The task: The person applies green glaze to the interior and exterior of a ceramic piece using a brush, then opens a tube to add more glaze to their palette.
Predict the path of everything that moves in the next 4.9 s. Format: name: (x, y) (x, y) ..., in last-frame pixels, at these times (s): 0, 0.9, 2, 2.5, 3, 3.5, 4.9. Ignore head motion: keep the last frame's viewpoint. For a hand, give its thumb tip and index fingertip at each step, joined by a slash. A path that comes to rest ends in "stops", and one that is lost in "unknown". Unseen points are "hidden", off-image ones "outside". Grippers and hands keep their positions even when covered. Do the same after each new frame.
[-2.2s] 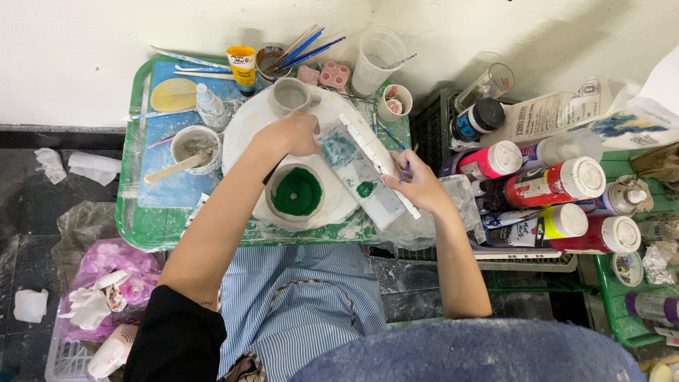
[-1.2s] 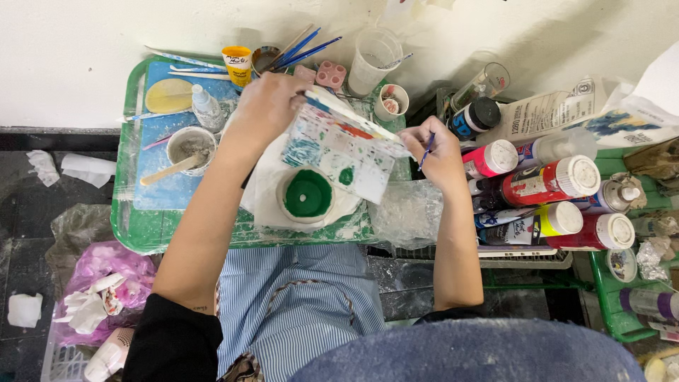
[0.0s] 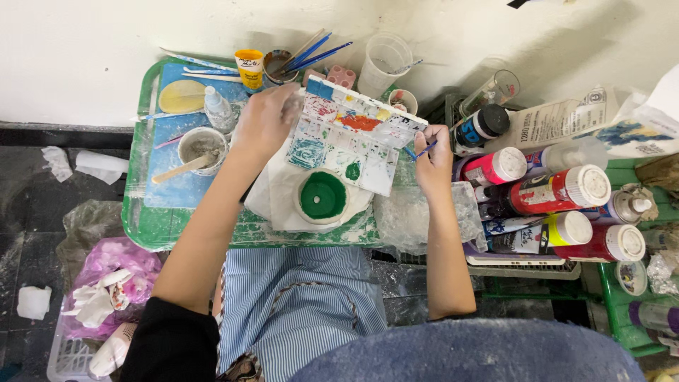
white paint-stained folding palette: (352, 133) (350, 138) (355, 147) stops
ceramic pot with green interior: (321, 196) (321, 196) (321, 196) (321, 196) (322, 197) (310, 199) (294, 202)
thin blue-handled paintbrush: (426, 150) (430, 149) (433, 141) (467, 190) (399, 201) (388, 211) (367, 200)
small clear spray bottle: (219, 109) (210, 101) (356, 80) (349, 92) stops
left hand: (296, 104)/(298, 83) (210, 99)/(196, 75) (359, 91)/(354, 69) (350, 104)/(341, 57) (321, 234)/(303, 171) (319, 242)/(296, 172) (307, 245)/(296, 175)
right hand: (419, 133)/(425, 138) (422, 131)/(425, 142) (424, 127)/(429, 137) (469, 167)/(463, 152) (395, 197)/(390, 194) (384, 201)/(374, 203) (341, 191)/(337, 190)

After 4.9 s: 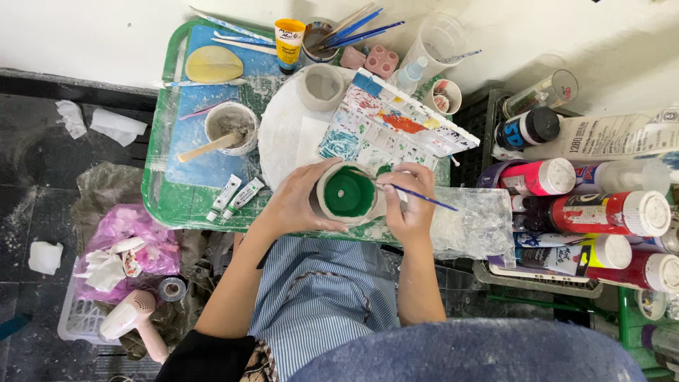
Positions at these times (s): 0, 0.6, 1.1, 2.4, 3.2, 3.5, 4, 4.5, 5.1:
ceramic pot with green interior: (347, 193) (344, 193) (343, 193) (342, 193) (342, 192) (343, 193) (341, 194) (336, 193) (327, 190)
thin blue-handled paintbrush: (414, 194) (417, 195) (376, 193) (384, 183) (403, 185) (402, 187) (429, 186) (427, 213) (422, 212)
left hand: (344, 234)/(339, 159) (342, 235)/(337, 160) (342, 237)/(335, 161) (342, 235)/(335, 161) (341, 236)/(335, 161) (342, 236)/(335, 160) (342, 236)/(334, 160) (332, 234)/(304, 167) (342, 226)/(303, 156)
right hand: (386, 182)/(383, 180) (395, 186)/(388, 183) (363, 192)/(356, 189) (366, 182)/(361, 182) (383, 175)/(378, 174) (373, 175)/(368, 175) (415, 178)/(411, 175) (418, 205)/(415, 203) (415, 203)/(410, 200)

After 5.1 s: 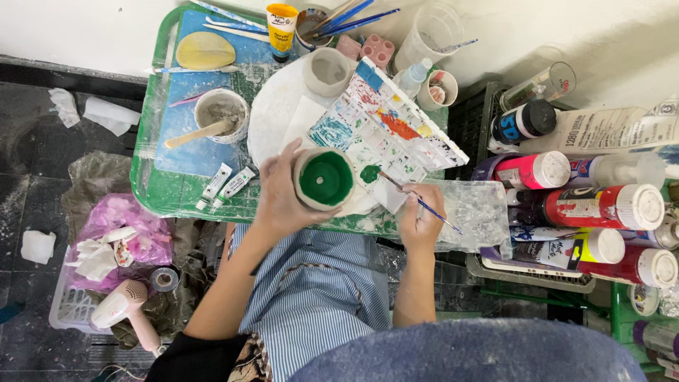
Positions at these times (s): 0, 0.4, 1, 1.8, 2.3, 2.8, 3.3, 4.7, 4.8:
thin blue-handled paintbrush: (419, 202) (421, 203) (404, 203) (379, 187) (357, 179) (393, 178) (375, 190) (431, 186) (421, 189)
left hand: (337, 214)/(299, 142) (309, 218)/(308, 125) (322, 227)/(305, 135) (331, 217)/(313, 150) stops
right hand: (412, 192)/(407, 190) (412, 192)/(408, 191) (391, 197)/(396, 193) (352, 174)/(346, 170) (334, 177)/(333, 175) (361, 166)/(357, 166) (350, 180)/(349, 177) (410, 177)/(403, 176) (403, 180)/(397, 178)

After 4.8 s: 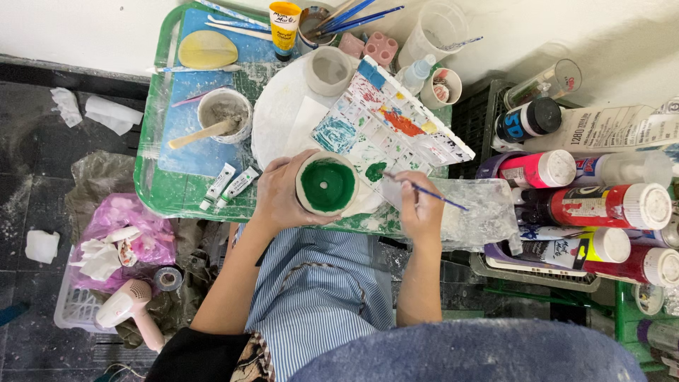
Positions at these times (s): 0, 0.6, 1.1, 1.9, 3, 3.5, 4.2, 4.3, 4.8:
thin blue-handled paintbrush: (425, 192) (395, 177) (376, 178) (380, 180) (360, 189) (362, 189) (359, 198) (376, 184) (372, 191)
right hand: (407, 182)/(401, 181) (375, 179)/(377, 175) (346, 174)/(349, 174) (346, 172)/(347, 168) (334, 180)/(336, 179) (336, 179)/(337, 177) (336, 184)/(336, 183) (349, 178)/(348, 177) (351, 179)/(350, 179)

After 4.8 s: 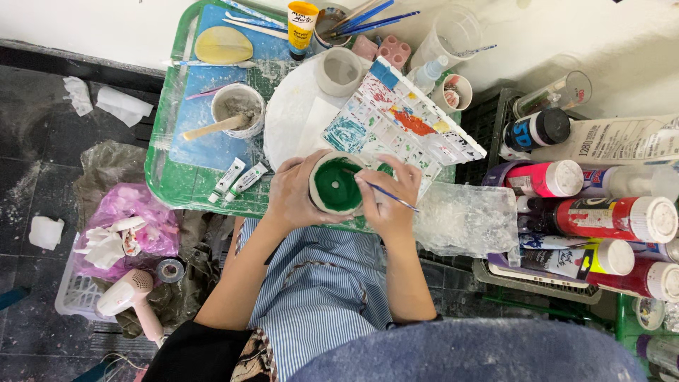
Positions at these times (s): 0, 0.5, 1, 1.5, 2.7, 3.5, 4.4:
ceramic pot with green interior: (338, 185) (339, 185) (339, 185) (339, 184) (339, 184) (339, 184) (364, 185)
thin blue-handled paintbrush: (382, 192) (376, 193) (372, 192) (376, 189) (384, 177) (374, 176) (434, 185)
left hand: (349, 220)/(329, 152) (350, 219)/(329, 154) (350, 219)/(329, 154) (352, 220)/(329, 153) (351, 218)/(329, 152) (351, 217)/(330, 153) (364, 220)/(357, 147)
right hand: (361, 179)/(360, 179) (357, 179)/(358, 177) (349, 181)/(348, 179) (352, 182)/(348, 178) (350, 173)/(354, 174) (348, 169)/(348, 172) (426, 176)/(428, 176)

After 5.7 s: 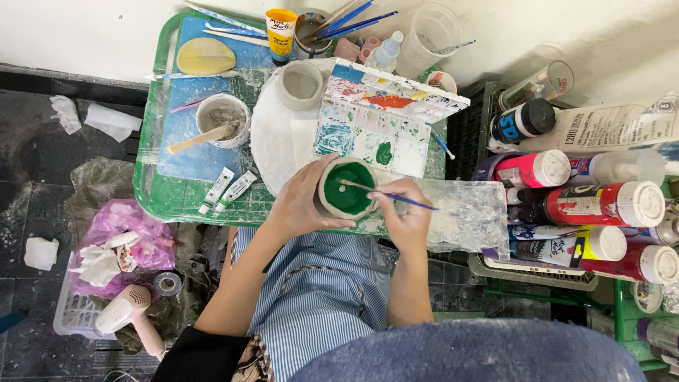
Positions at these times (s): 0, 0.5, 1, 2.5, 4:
thin blue-handled paintbrush: (389, 195) (399, 182) (404, 188) (415, 189) (428, 180)
right hand: (379, 193)/(383, 190) (374, 173)/(375, 175) (377, 175)/(380, 178) (383, 176)/(382, 178) (411, 167)/(409, 166)

